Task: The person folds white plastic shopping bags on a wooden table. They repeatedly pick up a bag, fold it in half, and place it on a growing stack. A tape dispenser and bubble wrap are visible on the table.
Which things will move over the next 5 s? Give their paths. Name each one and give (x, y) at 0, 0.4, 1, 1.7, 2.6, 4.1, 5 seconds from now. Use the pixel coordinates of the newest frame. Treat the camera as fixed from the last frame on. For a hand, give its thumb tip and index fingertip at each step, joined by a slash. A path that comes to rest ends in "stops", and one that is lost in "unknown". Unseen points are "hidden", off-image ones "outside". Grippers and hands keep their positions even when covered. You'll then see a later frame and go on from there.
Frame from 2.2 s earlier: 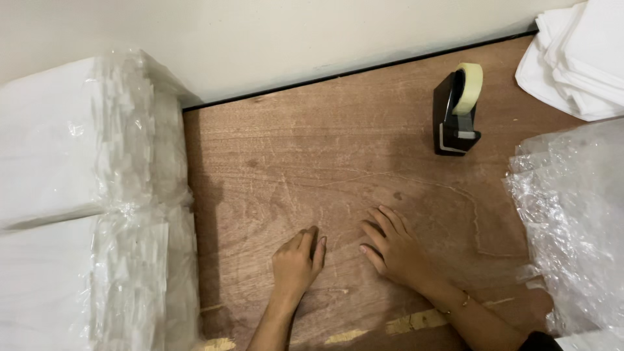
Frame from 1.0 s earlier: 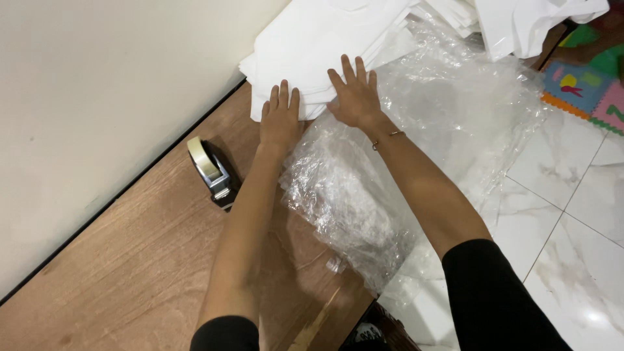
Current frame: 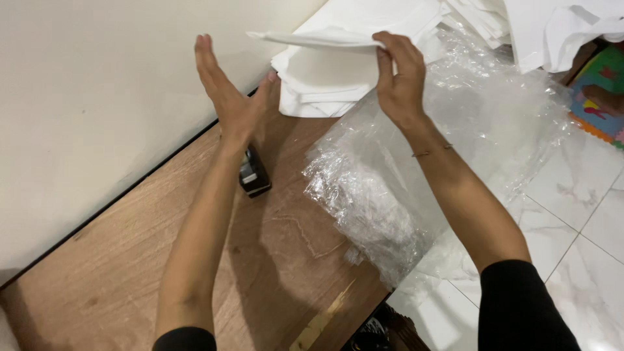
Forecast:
white tote bag: (327, 38) (256, 119) (206, 263) (203, 265) (211, 271) (211, 271) hidden
white tote bag: (356, 59) (356, 59) (356, 59) (356, 59) (356, 59) (249, 101) (158, 292)
left hand: (270, 72)/(205, 37) (130, 184)/(108, 129) (141, 294)/(124, 289) (154, 281)/(131, 273) (168, 266)/(142, 256) (164, 180)/(95, 120) (105, 282)/(94, 273)
right hand: (381, 49)/(373, 37) (338, 57)/(326, 30) (257, 313)/(257, 284) (242, 290)/(236, 266) (225, 234)/(225, 216) (307, 84)/(324, 69) (246, 284)/(225, 290)

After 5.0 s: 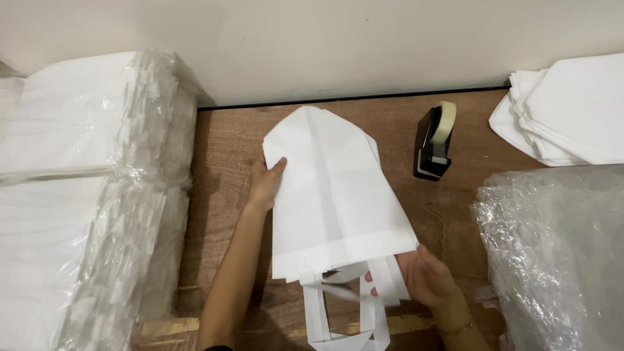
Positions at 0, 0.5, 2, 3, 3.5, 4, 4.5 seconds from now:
white tote bag: (333, 195) (332, 199) (336, 201) (357, 201) stops
white tote bag: (585, 107) (585, 107) (585, 107) outside outside (590, 157) (368, 155)
left hand: (285, 158)/(277, 146) (291, 170)/(283, 157) (303, 179)/(294, 165) (506, 171)/(527, 147) (546, 122)/(511, 53) (520, 96)/(499, 84) (309, 115)/(302, 102)
right hand: (419, 244)/(375, 234) (406, 296)/(367, 264) (369, 197)/(375, 178) (579, 158)/(595, 135) outside outside (456, 265)/(408, 241)

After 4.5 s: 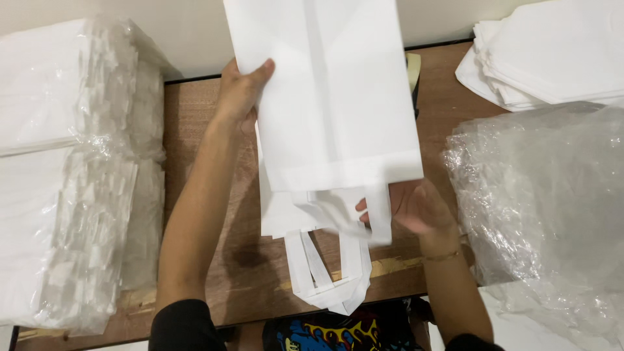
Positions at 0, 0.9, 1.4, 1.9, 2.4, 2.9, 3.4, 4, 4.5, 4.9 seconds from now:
white tote bag: (330, 88) (315, 152) (316, 152) (326, 142) (326, 142) (326, 142) (326, 142) (326, 142) hidden hidden
white tote bag: (565, 49) (565, 49) (565, 49) (565, 49) (565, 49) (595, 54) (578, 23) (398, 64) (306, 143) (315, 153)
left hand: (274, 62)/(267, 52) (273, 142)/(262, 125) (275, 142)/(259, 123) (393, 134)/(397, 113) (502, 99)/(514, 68) (497, 94)/(516, 60) (502, 30)/outside outside (266, 111)/(244, 92) (267, 122)/(258, 114)
right hand: (420, 188)/(377, 175) (353, 244)/(350, 236) (352, 238)/(353, 236) (505, 189)/(504, 170) (539, 99)/(561, 71) (553, 106)/(550, 96) outside (517, 94)/(472, 44) (348, 235)/(361, 205) (355, 238)/(373, 208)

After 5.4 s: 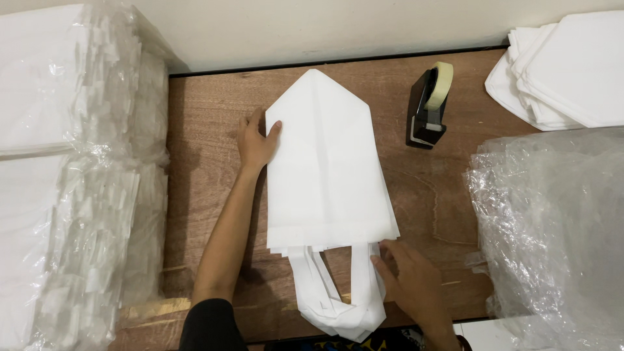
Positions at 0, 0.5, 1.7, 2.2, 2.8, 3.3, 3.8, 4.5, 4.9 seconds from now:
white tote bag: (583, 66) (583, 66) outside outside (427, 85) (333, 165) stops
left hand: (278, 123)/(264, 109) (330, 146)/(319, 123) (534, 135)/(544, 102) (565, 52)/outside outside (279, 133)/(268, 111) (268, 139)/(260, 120) (292, 133)/(281, 111) (341, 140)/(330, 117)
right hand: (375, 259)/(381, 248) (345, 232)/(344, 206) (593, 140)/(587, 114) outside (602, 186)/(466, 136) (364, 272)/(380, 232) (361, 285)/(364, 252) (381, 262)/(385, 239) (323, 231)/(325, 203)

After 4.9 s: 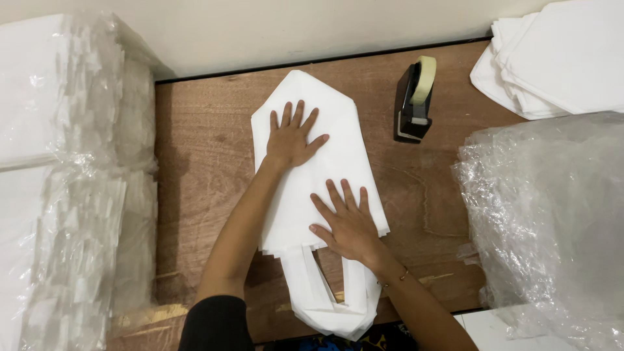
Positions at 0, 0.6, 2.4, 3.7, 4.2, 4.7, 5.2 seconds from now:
white tote bag: (575, 57) (575, 57) (414, 83) (314, 165) stops
left hand: (326, 135)/(315, 113) (426, 123)/(425, 91) outside (262, 132)/(256, 126) (267, 125)/(249, 115) (271, 131)/(252, 119) (277, 132)/(254, 116)
right hand: (311, 226)/(313, 198) (480, 132)/(492, 112) (576, 129)/(478, 78) (358, 270)/(360, 240) (357, 189)/(364, 169) (364, 181)/(372, 160) (359, 183)/(371, 160)

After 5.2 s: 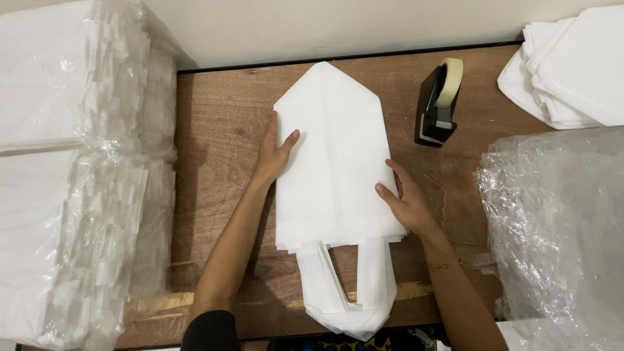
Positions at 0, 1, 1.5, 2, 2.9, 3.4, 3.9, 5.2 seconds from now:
white tote bag: (333, 164) (351, 164) (351, 164) (351, 164) (351, 164) hidden hidden hidden
white tote bag: (590, 63) (590, 63) (590, 63) outside (600, 145) (337, 155) (337, 160) (336, 165)
left hand: (298, 130)/(274, 113) (397, 130)/(381, 94) (513, 169)/(534, 139) (541, 144)/(543, 107) unknown
right hand: (378, 186)/(391, 163) (435, 177)/(441, 148) (579, 114)/(605, 94) (600, 128)/(592, 119) outside/(594, 73) (372, 269)/(369, 247) (379, 282)/(381, 253) (339, 231)/(339, 203)

